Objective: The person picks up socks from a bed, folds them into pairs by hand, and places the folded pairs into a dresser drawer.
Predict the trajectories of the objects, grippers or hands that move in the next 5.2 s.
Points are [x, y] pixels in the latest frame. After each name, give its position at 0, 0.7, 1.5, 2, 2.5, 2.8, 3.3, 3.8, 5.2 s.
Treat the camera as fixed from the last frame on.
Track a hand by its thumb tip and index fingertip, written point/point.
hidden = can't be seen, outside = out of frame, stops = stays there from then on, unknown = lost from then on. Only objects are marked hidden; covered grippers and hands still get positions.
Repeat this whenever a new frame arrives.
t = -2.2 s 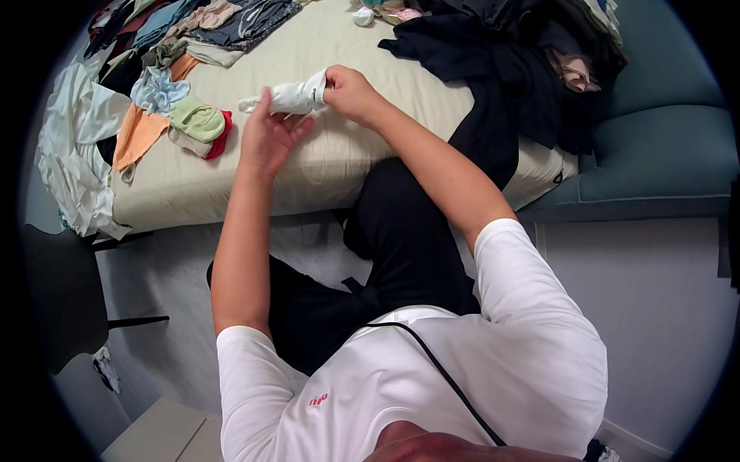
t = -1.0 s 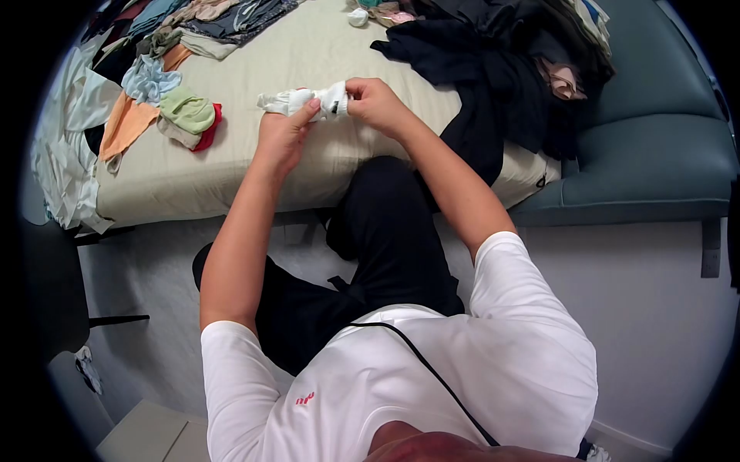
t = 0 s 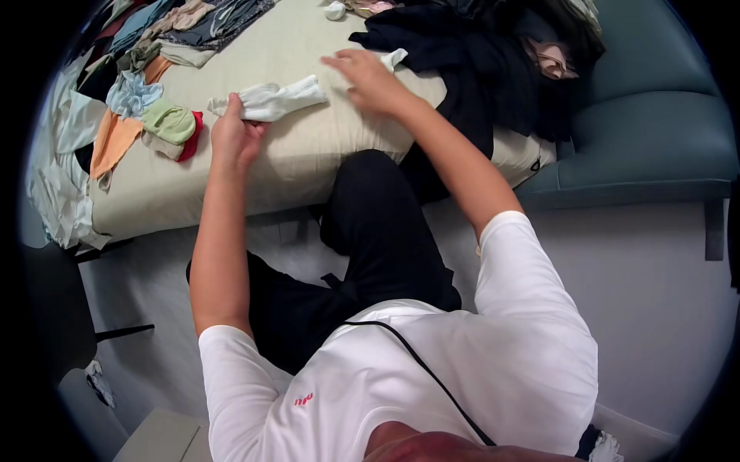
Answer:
white sock with dark logo: [271, 102] [267, 93] [277, 102] [287, 100] [291, 103] [291, 110] [292, 106] [318, 71] [275, 75]
left hand: [233, 95]/[251, 92] [261, 88]/[272, 84] [261, 106]/[250, 87] [277, 98]/[262, 79] [276, 100]/[272, 81] [270, 96]/[279, 81] [276, 95]/[282, 73] [255, 93]/[255, 80] [241, 109]/[235, 108]
right hand: [348, 87]/[329, 67] [301, 87]/[304, 85] [292, 103]/[287, 82] [308, 94]/[308, 73] [301, 86]/[310, 62] [288, 83]/[280, 94] [304, 86]/[306, 93] [384, 36]/[370, 39] [334, 57]/[326, 51]

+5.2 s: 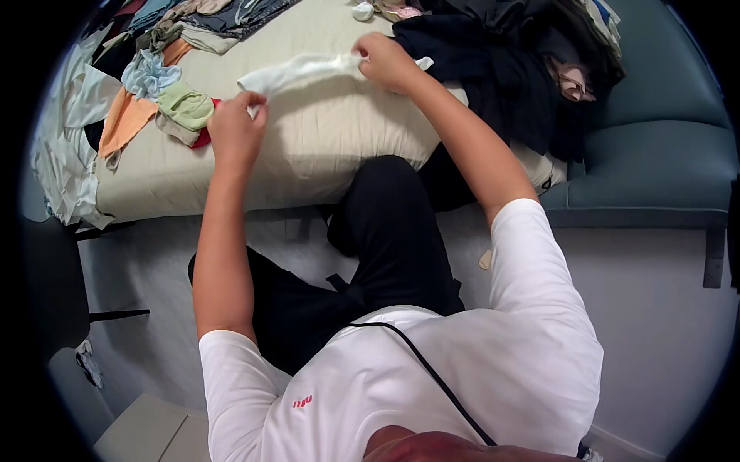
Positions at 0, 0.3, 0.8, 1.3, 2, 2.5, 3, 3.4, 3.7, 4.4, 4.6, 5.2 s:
white sock with dark logo: [301, 70] [304, 88] [299, 94] [290, 102] [293, 92] [305, 81] [296, 97] [294, 94] [301, 94] [307, 89] [301, 94] [303, 95]
left hand: [264, 101]/[258, 100] [263, 97]/[254, 94] [266, 106]/[260, 93] [271, 111]/[276, 88] [263, 101]/[264, 63] [271, 87]/[268, 79] [279, 85]/[284, 83] [258, 92]/[247, 100] [262, 93]/[252, 89] [281, 106]/[276, 103] [282, 106]/[276, 104] [288, 109]/[276, 101]
right hand: [362, 59]/[355, 51] [356, 72]/[357, 67] [340, 79]/[338, 72] [316, 83]/[314, 77] [310, 77]/[309, 74] [297, 46]/[299, 48] [280, 70]/[281, 68] [332, 85]/[329, 82] [339, 74]/[338, 70] [353, 69]/[352, 75] [351, 68]/[354, 79] [340, 80]/[343, 78]

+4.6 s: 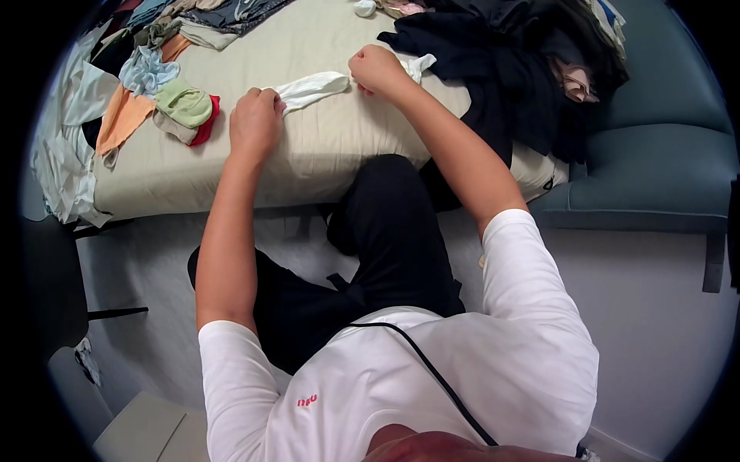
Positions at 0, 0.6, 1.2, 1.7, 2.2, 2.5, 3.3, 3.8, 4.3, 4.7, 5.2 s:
white sock with dark logo: [301, 91] [302, 93] [283, 102] stops
white sock with dark logo: [417, 67] [417, 67] [417, 67] [405, 73] [364, 87] [318, 128] [362, 135] [364, 135] [373, 127] [371, 111] [370, 110]
left hand: [282, 103]/[275, 101] [287, 106]/[276, 99] [298, 123]/[276, 93] [312, 106]/[304, 84] [322, 72]/[330, 61] [306, 76]/[319, 76] [327, 134]/[328, 129] [326, 122]/[304, 131] [346, 115]/[342, 110] [322, 94]/[329, 92] [305, 96]/[310, 104]
right hand: [352, 65]/[355, 76] [340, 77]/[344, 75] [316, 125]/[321, 79] [410, 56]/[412, 58] [365, 47]/[350, 30] [336, 88]/[328, 69] [410, 94]/[411, 104] [402, 98]/[409, 102] [406, 105]/[396, 97] [405, 94]/[404, 97] [412, 93]/[409, 94]

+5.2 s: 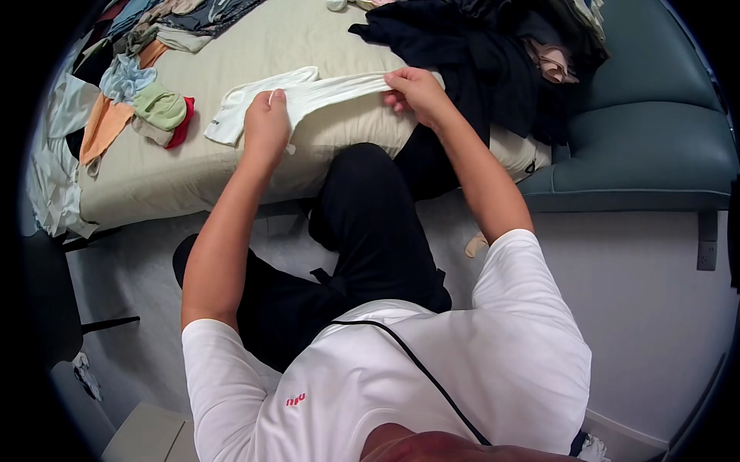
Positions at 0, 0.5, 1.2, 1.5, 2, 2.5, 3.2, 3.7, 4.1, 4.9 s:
white sock with dark logo: [246, 96] [246, 96] [246, 96] [246, 96] [250, 90] [215, 110] [221, 111] [241, 128] [161, 114] [167, 98]
white sock with dark logo: [327, 92] [309, 103] [266, 96] [265, 96] [275, 89] [237, 101] [238, 109] [255, 125] [176, 112] [168, 100]
left hand: [277, 90]/[282, 99] [274, 98]/[266, 102] [229, 98]/[222, 100] [234, 88]/[223, 87] [290, 112]/[266, 84] [286, 125]/[245, 104] [239, 130]/[236, 128] [235, 112]/[223, 118] [158, 94]/[139, 89] [171, 99]/[160, 84]
right hand: [384, 80]/[381, 82] [366, 81]/[358, 79] [311, 74]/[315, 72] [296, 74]/[298, 53] [298, 75]/[320, 68] [248, 83]/[265, 69] [260, 103]/[249, 98] [258, 106]/[262, 103] [189, 98]/[196, 100] [175, 114]/[184, 111]

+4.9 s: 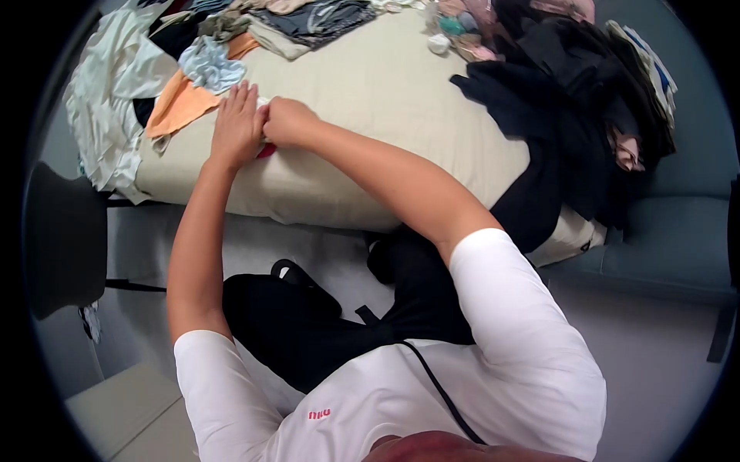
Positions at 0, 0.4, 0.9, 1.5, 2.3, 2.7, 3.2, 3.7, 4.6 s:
white sock with dark logo: [261, 105] [254, 106] [244, 108] stops
white sock with dark logo: [261, 107] [255, 109] [246, 112] stops
plain white sock: [438, 44] [438, 44] [420, 47] [366, 121] [360, 114] [372, 126] [367, 119] [382, 119] [398, 133]
left hand: [263, 106]/[252, 86] [272, 93]/[245, 58] [366, 138]/[362, 111] [360, 130]/[353, 119] [363, 124]/[366, 111] [364, 142]/[371, 125] [351, 118]/[363, 104] [358, 121]/[363, 106] [357, 123]/[371, 109]
right hand: [265, 123]/[274, 122] [343, 98]/[342, 80] [430, 39]/[430, 42] [371, 98]/[374, 105] [379, 140]/[375, 127] [387, 116]/[379, 111] [391, 109]/[384, 106] [418, 100]/[399, 96] [434, 112]/[409, 90]

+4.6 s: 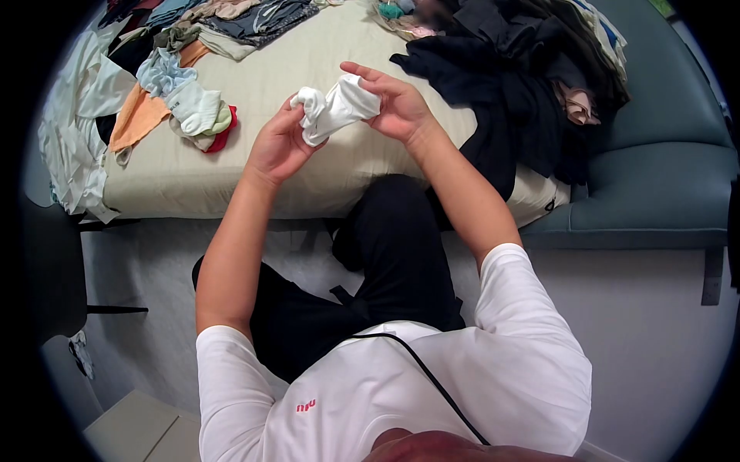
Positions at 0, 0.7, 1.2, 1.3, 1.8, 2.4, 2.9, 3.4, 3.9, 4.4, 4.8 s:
left hand: [296, 104]/[309, 90] [329, 120]/[327, 113] [327, 123]/[326, 116] [324, 122]/[321, 115] [319, 110]/[318, 105] [304, 124]/[300, 121] [308, 123]/[301, 126] [296, 103]/[309, 103] [318, 116]/[312, 101] [309, 113]/[303, 96] [301, 123]/[296, 104]
right hand: [366, 83]/[343, 68] [345, 111]/[333, 103] [338, 112]/[335, 105] [338, 105]/[338, 97] [351, 106]/[345, 106] [352, 111]/[346, 103] [358, 100]/[355, 102] [335, 117]/[333, 113] [341, 104]/[340, 97] [342, 132]/[334, 110] [376, 93]/[380, 67]

